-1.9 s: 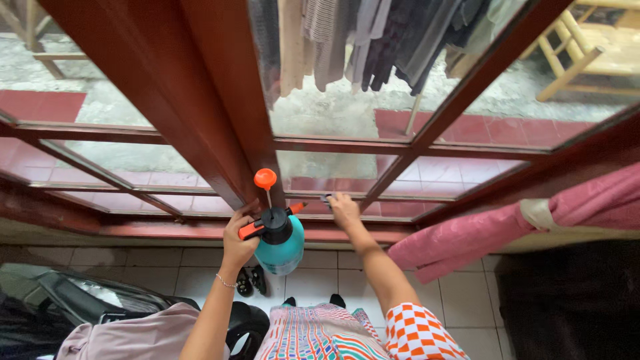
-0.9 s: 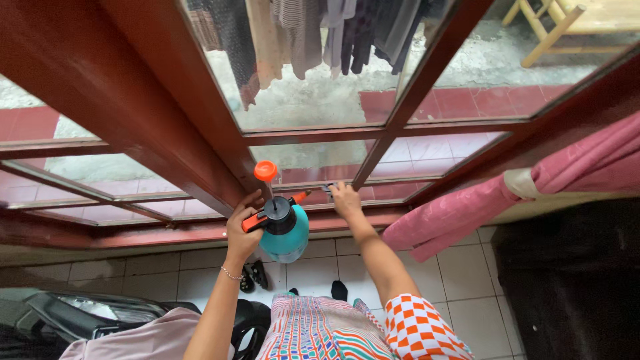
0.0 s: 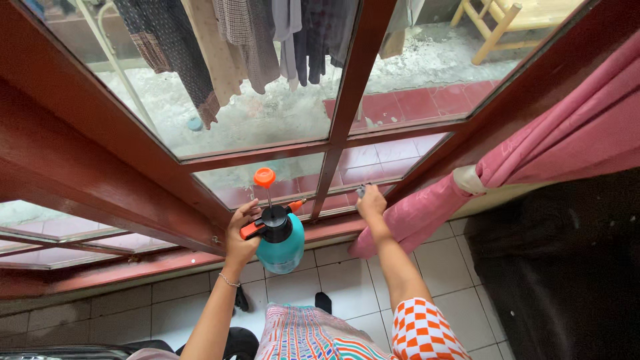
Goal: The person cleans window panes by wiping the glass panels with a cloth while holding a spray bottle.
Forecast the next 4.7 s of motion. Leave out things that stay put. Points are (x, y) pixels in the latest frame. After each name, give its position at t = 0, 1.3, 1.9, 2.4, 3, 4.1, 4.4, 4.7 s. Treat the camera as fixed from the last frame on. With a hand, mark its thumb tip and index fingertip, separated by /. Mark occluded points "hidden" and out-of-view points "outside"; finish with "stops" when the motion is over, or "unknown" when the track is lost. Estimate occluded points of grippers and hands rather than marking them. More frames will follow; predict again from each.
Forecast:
teal pump spray bottle: (279, 238) (295, 234) (303, 240) (317, 260) (343, 282) (319, 255) (305, 252) (304, 258)
dark grey cloth: (362, 191) (346, 192) (361, 194) (370, 205) (363, 225) (371, 214) (360, 219) (352, 224)
left hand: (259, 230)/(258, 221) (273, 230)/(273, 226) (280, 233)/(280, 223) (300, 244)/(303, 235) (326, 263)/(331, 254) (310, 240)/(310, 222) (312, 241)/(302, 228) (310, 229)/(299, 229)
right hand: (360, 194)/(365, 188) (351, 196)/(347, 189) (360, 182)/(354, 182) (383, 182)/(375, 182) (372, 209)/(371, 184) (390, 203)/(377, 200) (373, 210)/(364, 205) (369, 212)/(358, 208)

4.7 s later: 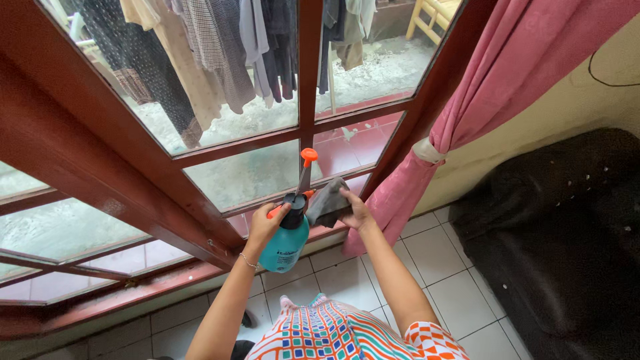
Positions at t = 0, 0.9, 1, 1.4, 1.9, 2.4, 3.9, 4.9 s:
teal pump spray bottle: (287, 234) (294, 235) (294, 234) (297, 232) (297, 233) (296, 232) (293, 218) (294, 217)
dark grey cloth: (329, 203) (330, 197) (330, 197) (333, 196) (333, 197) (336, 193) (361, 144) (352, 159)
left hand: (288, 206)/(280, 210) (291, 208)/(289, 220) (292, 208)/(291, 219) (294, 209)/(293, 219) (294, 210)/(291, 221) (288, 208)/(289, 218) (278, 203)/(278, 215) (276, 202)/(275, 216)
right hand: (342, 190)/(332, 189) (343, 189)/(329, 188) (343, 189)/(330, 187) (347, 190)/(334, 187) (346, 190)/(334, 188) (348, 183)/(342, 179) (370, 134)/(386, 131) (364, 147)/(364, 151)

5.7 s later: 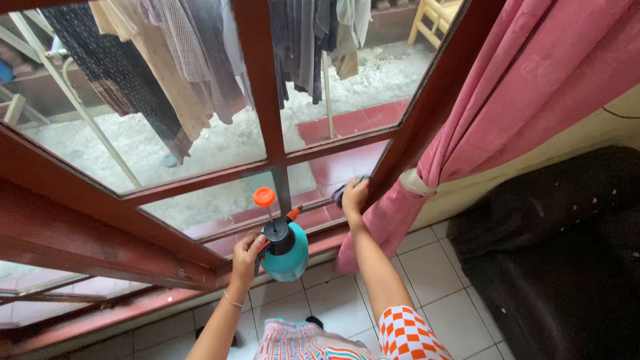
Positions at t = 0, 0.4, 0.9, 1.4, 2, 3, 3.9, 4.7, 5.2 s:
teal pump spray bottle: (283, 248) (278, 247) (260, 248) (257, 252) (264, 246) (272, 247) (272, 243) (271, 246) (277, 244)
dark grey cloth: (344, 190) (330, 185) (301, 186) (306, 175) (341, 162) (310, 199) (304, 176) (350, 177) (344, 183)
left hand: (262, 236)/(267, 241) (256, 239)/(263, 238) (238, 243)/(246, 243) (237, 248)/(242, 248) (245, 239)/(250, 241) (250, 237)/(254, 239) (252, 234)/(257, 237) (251, 236)/(256, 238) (256, 234)/(262, 236)
right hand: (353, 175)/(361, 175) (325, 185)/(330, 176) (303, 190)/(304, 189) (308, 179)/(314, 174) (341, 171)/(341, 166) (314, 201)/(313, 200) (307, 177)/(312, 172) (344, 174)/(351, 171) (355, 172)/(359, 171)

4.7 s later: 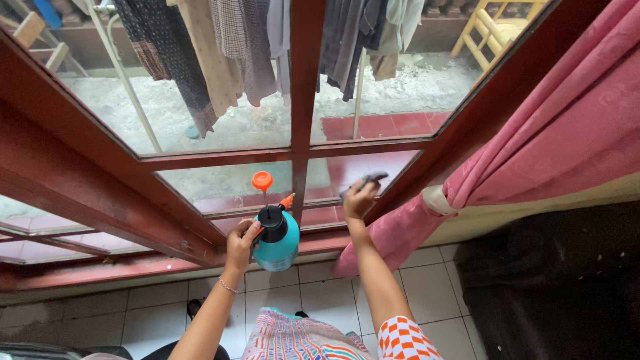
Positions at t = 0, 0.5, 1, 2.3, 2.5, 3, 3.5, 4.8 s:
teal pump spray bottle: (275, 237) (281, 236) (282, 234) (270, 246) (271, 244) (278, 241) (260, 245) (194, 271)
dark grey cloth: (366, 182) (359, 187) (365, 185) (369, 170) (358, 181) (359, 166) (353, 177) (240, 196)
left hand: (256, 224)/(262, 226) (262, 222)/(267, 226) (263, 220)/(269, 222) (252, 233)/(257, 235) (252, 232)/(258, 233) (258, 228)/(265, 229) (239, 232)/(246, 235) (170, 262)/(175, 269)
right hand: (360, 178)/(368, 176) (372, 178)/(376, 178) (380, 176)/(381, 179) (371, 165)/(378, 163) (375, 174)/(377, 176) (362, 161)/(375, 160) (351, 181)/(366, 173) (246, 198)/(242, 195)

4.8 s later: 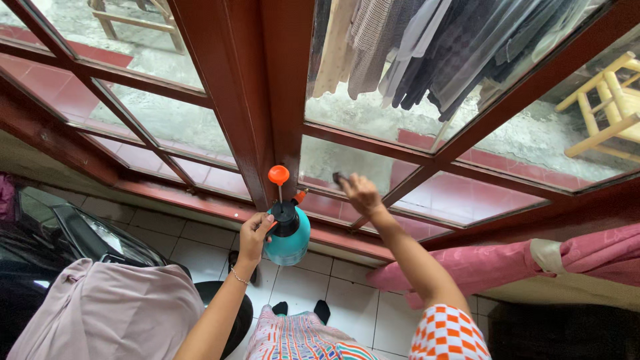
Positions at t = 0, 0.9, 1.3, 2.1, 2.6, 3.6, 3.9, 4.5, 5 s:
teal pump spray bottle: (286, 232) (287, 230) (291, 226) (290, 223) (287, 223) (287, 224) (284, 222) (277, 222) (275, 222)
dark grey cloth: (341, 180) (348, 161) (341, 180) (347, 168) (345, 165) (341, 181) (336, 159) (329, 156) (309, 169)
left hand: (270, 216)/(271, 224) (273, 214)/(271, 225) (278, 211)/(277, 222) (275, 207)/(275, 217) (272, 207)/(271, 218) (273, 204)/(272, 215) (271, 205)/(269, 216) (264, 205)/(263, 214) (261, 207)/(259, 219)
right hand: (346, 183)/(342, 180) (355, 168)/(347, 154) (349, 183)/(345, 179) (351, 174)/(351, 171) (350, 172)/(352, 171) (346, 189)/(339, 181) (340, 166)/(335, 154) (334, 167)/(328, 156) (316, 174)/(311, 166)

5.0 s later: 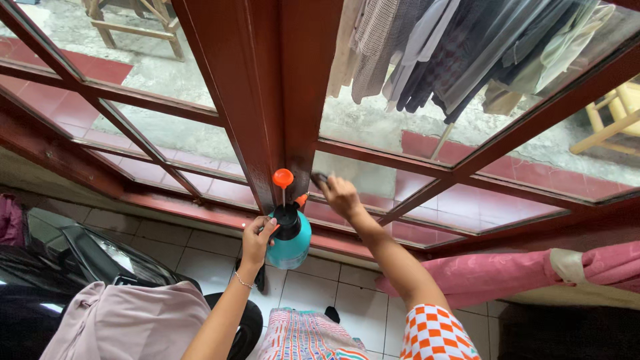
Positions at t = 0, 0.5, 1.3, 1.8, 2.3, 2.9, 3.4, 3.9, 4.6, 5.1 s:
teal pump spray bottle: (287, 235) (290, 236) (303, 238) (294, 243) (310, 242) (337, 250) (337, 236) (330, 196) (324, 191) (328, 206)
dark grey cloth: (320, 180) (324, 203) (379, 173) (351, 209) (389, 217) (479, 130) (491, 80) (435, 78) outside outside
left hand: (274, 220)/(271, 232) (277, 221)/(276, 232) (289, 222)/(289, 230) (278, 228)/(277, 235) (296, 220)/(297, 227) (325, 218)/(329, 224) (323, 215)/(325, 194) (304, 164)/(306, 136) (295, 149)/(303, 126) (303, 160)/(312, 142)
right hand: (327, 184)/(322, 176) (331, 210)/(324, 200) (385, 178)/(379, 172) (352, 215)/(348, 206) (398, 209)/(393, 188) (483, 141)/(494, 130) (474, 99)/(501, 71) (434, 92)/(441, 71) outside outside

